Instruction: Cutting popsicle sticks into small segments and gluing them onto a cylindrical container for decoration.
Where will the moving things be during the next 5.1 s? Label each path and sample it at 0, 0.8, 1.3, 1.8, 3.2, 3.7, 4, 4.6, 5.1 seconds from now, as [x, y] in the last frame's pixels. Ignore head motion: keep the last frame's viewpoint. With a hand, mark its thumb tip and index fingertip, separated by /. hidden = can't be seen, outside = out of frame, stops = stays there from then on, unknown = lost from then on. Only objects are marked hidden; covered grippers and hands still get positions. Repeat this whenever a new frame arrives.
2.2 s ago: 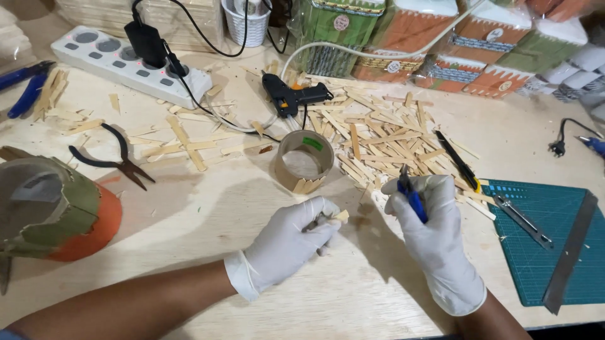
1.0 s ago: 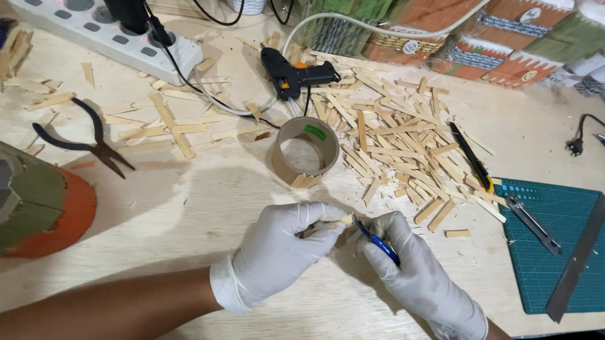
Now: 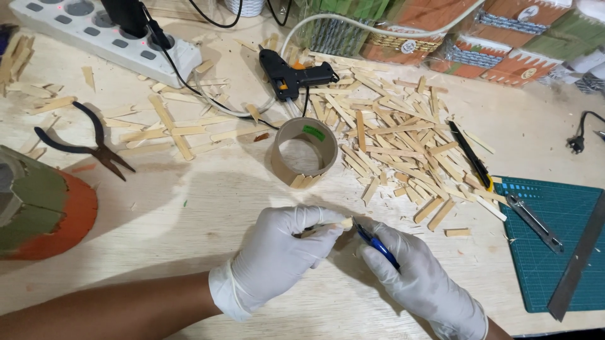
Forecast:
blue-handled flush cutters: [378, 246] [375, 247] [376, 246] [386, 234] [391, 203] [372, 242] stops
trimmed popsicle stick: [339, 226] [340, 230] [343, 231] [341, 243] [337, 213] [338, 218] [338, 224] stops
left hand: [337, 228]/[347, 228] [338, 233]/[345, 225] [342, 236]/[351, 228] [340, 246]/[346, 256] [335, 223]/[340, 229] [339, 229]/[339, 234] [335, 238]/[342, 228] [332, 240]/[336, 244] [335, 241]/[339, 243]
right hand: [366, 252]/[358, 222] [361, 248]/[364, 240] [361, 244]/[371, 251] [357, 245]/[357, 236] [392, 214]/[380, 203] [365, 249]/[366, 231] [363, 252]/[369, 225] [362, 251]/[358, 222] [359, 248]/[358, 221]

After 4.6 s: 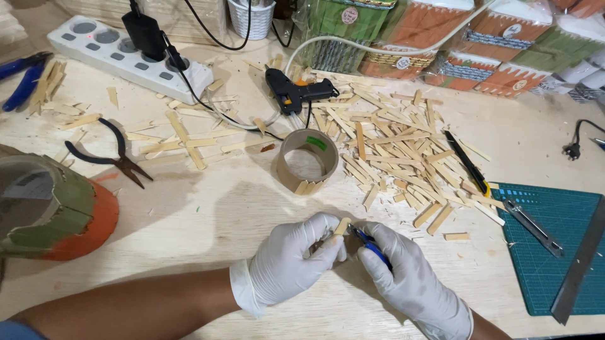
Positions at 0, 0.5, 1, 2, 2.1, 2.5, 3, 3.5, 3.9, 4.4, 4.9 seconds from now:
left hand: [335, 241]/[338, 245] [338, 241]/[341, 244] [342, 250]/[337, 255] [337, 235]/[339, 240] [339, 235]/[343, 233] [338, 236]/[342, 235] [337, 239]/[337, 247] [337, 238]/[339, 241] [337, 240]/[334, 252] [339, 238]/[343, 248] [335, 238]/[330, 250]
right hand: [363, 253]/[360, 226] [361, 251]/[360, 226] [359, 252]/[361, 244] [359, 250]/[367, 239] [360, 251]/[365, 239] [359, 251]/[365, 237] [362, 252]/[368, 247] [363, 251]/[370, 243] [363, 254]/[360, 231] [365, 254]/[363, 246] [364, 252]/[360, 244]

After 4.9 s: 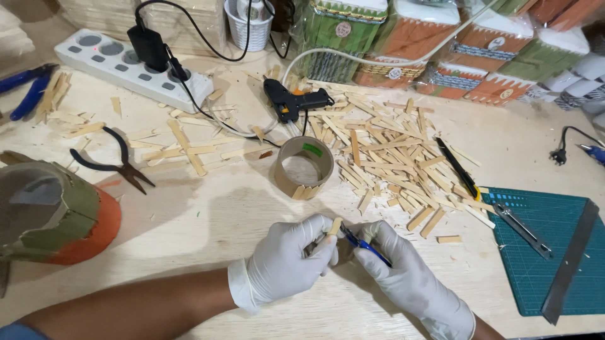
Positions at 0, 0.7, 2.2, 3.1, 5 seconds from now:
blue-handled flush cutters: [364, 246] [366, 252] [366, 252] [386, 228] [402, 198]
trimmed popsicle stick: [334, 228] [336, 232] [336, 235] [338, 236] [434, 316]
left hand: [330, 240]/[326, 251] [330, 245]/[335, 250] [335, 247]/[338, 250] [338, 249]/[332, 256] outside
right hand: [359, 253]/[355, 246] [361, 263]/[343, 231] [353, 255]/[350, 231] [361, 238]/[360, 223] [383, 199]/[388, 191]

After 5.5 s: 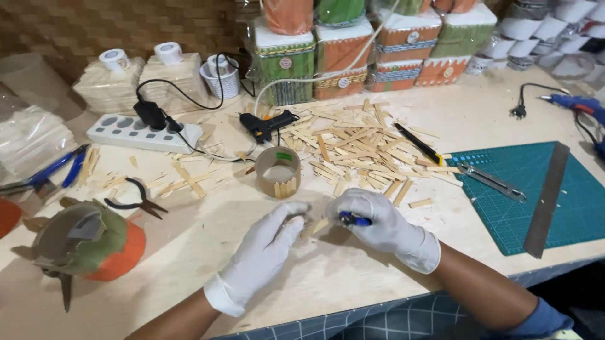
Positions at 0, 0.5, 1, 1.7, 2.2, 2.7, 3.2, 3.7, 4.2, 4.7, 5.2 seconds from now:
blue-handled flush cutters: [354, 219] [351, 175] [347, 202] [342, 209] [344, 211] [343, 209] [343, 210] [351, 218] [346, 211] stops
trimmed popsicle stick: [317, 228] [297, 182] [289, 169] [282, 172] [287, 174] [291, 176] [293, 175] [296, 175] [290, 177] stops
left hand: [298, 221]/[308, 208] [313, 200]/[315, 210] [312, 200]/[315, 207] [310, 206]/[312, 207] [313, 205]/[315, 212] [316, 206]/[321, 208] [316, 207]/[322, 207] [320, 211]/[323, 213] [318, 210]/[322, 210] [313, 206]/[316, 208] [314, 208]/[315, 210]
right hand: [339, 212]/[332, 216] [348, 185]/[350, 180] [341, 208]/[341, 202] [336, 216]/[336, 207] [334, 215]/[333, 200] [334, 213]/[330, 199] [333, 214]/[332, 204] [336, 223]/[354, 221] [334, 216]/[344, 215] [336, 212]/[335, 196] [336, 215]/[335, 201]

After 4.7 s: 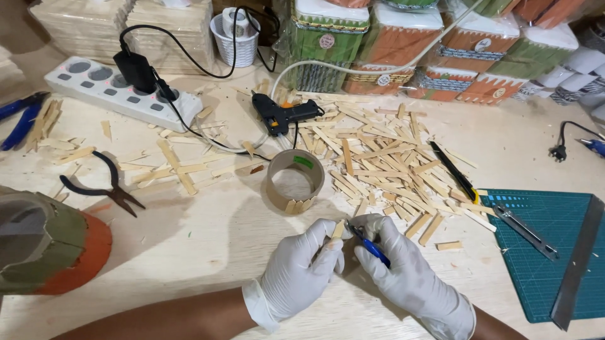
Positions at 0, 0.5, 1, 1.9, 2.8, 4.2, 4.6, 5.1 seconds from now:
blue-handled flush cutters: [371, 247] [370, 249] [369, 250] [369, 253] [388, 225] [363, 234] stops
black hot glue gun: [283, 112] [283, 112] [283, 112] [283, 112] [283, 112] [271, 117] [269, 107] [307, 95]
trimmed popsicle stick: [338, 230] [338, 233] [339, 234] [345, 240] [360, 245] [232, 151] [237, 138] [234, 147]
left hand: [338, 243]/[340, 245] [338, 246]/[339, 248] [339, 247]/[341, 247] [346, 252]/[343, 253] [355, 256]/[358, 249] [229, 166]/[228, 145] [234, 157]/[231, 145] [238, 151]/[235, 148]
right hand: [360, 249]/[358, 225] [359, 253]/[358, 231] [358, 253]/[358, 229] [353, 251]/[366, 255] [367, 234]/[372, 241] [296, 125]/[292, 96] [289, 126]/[279, 99] [321, 103]/[313, 100]

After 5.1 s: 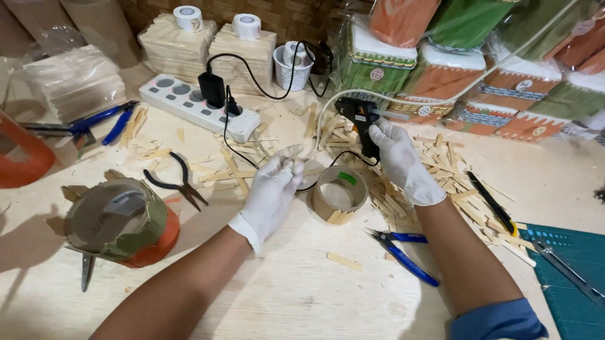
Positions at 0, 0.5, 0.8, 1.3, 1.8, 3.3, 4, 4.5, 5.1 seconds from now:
black hot glue gun: [360, 119] [358, 122] [375, 105] [378, 115] [348, 140] [345, 141] [346, 138] [342, 129] [316, 130]
trimmed popsicle stick: [291, 159] [289, 154] [296, 140] [309, 150] [305, 157] [303, 158] [302, 146] [296, 139] [291, 145]
left hand: [294, 162]/[293, 159] [297, 163]/[301, 155] [292, 157]/[295, 147] [297, 161]/[296, 159] [301, 164]/[294, 160] [302, 165]/[295, 163] [300, 162]/[292, 160] [286, 152]/[280, 147] [288, 157]/[287, 153]
right hand: [368, 127]/[361, 124] [347, 138]/[352, 137] [360, 119]/[361, 128] [373, 130]/[383, 153] [343, 158]/[358, 166] [343, 159]/[354, 163] [343, 151]/[358, 148] [346, 144]/[351, 130] [332, 135]/[317, 114]

